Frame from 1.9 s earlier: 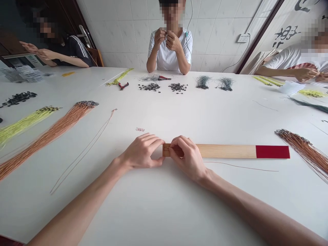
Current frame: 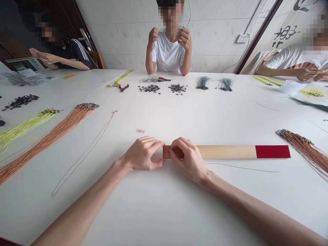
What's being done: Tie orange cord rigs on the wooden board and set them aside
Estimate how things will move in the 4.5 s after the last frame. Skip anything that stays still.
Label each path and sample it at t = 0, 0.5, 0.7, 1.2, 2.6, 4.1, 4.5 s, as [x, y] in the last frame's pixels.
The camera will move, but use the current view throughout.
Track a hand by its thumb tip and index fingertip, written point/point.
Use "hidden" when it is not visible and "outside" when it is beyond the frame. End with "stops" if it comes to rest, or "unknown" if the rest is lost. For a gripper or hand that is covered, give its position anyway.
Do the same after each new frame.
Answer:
orange cord with metal clip: [224, 164] [225, 164] [224, 165] [224, 164] [211, 162] hidden [73, 155]
left hand: [162, 157]/[165, 151] [162, 156]/[165, 150] [162, 156]/[164, 150] [161, 155]/[164, 150] [159, 137]/[159, 140] unknown
right hand: [175, 151]/[174, 154] [175, 150]/[173, 154] [174, 148]/[172, 153] [175, 148]/[171, 154] [174, 149]/[175, 154] [160, 191]/[160, 196] [160, 189]/[161, 194]

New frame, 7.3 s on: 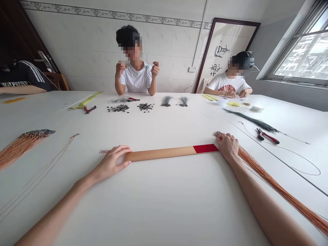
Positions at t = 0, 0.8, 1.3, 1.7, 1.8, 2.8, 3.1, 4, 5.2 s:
right hand: [219, 139]/[217, 140] [219, 136]/[217, 137] [221, 135]/[220, 136] [223, 136]/[220, 135] [223, 136]/[219, 135] [219, 136]/[217, 137] [220, 134]/[221, 136] [221, 132]/[221, 135] [221, 136]/[221, 137]

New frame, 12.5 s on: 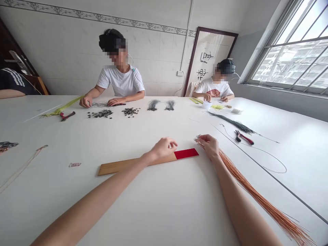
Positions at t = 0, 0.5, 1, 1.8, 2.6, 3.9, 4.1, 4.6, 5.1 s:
wooden board with red end: [152, 161] [152, 161] [152, 161] [152, 161] [158, 161] stops
orange cord with metal clip: hidden hidden hidden [228, 174] [155, 174] stops
left hand: [176, 148]/[178, 149] [193, 140]/[195, 141] [195, 139]/[196, 140] [128, 146]/[130, 146] [103, 176]/[106, 169] [103, 180]/[105, 174] stops
right hand: [198, 139]/[199, 139] [200, 139]/[199, 138] [198, 140]/[198, 141] [200, 134]/[201, 134] [106, 172]/[103, 173] [109, 171]/[108, 177] stops

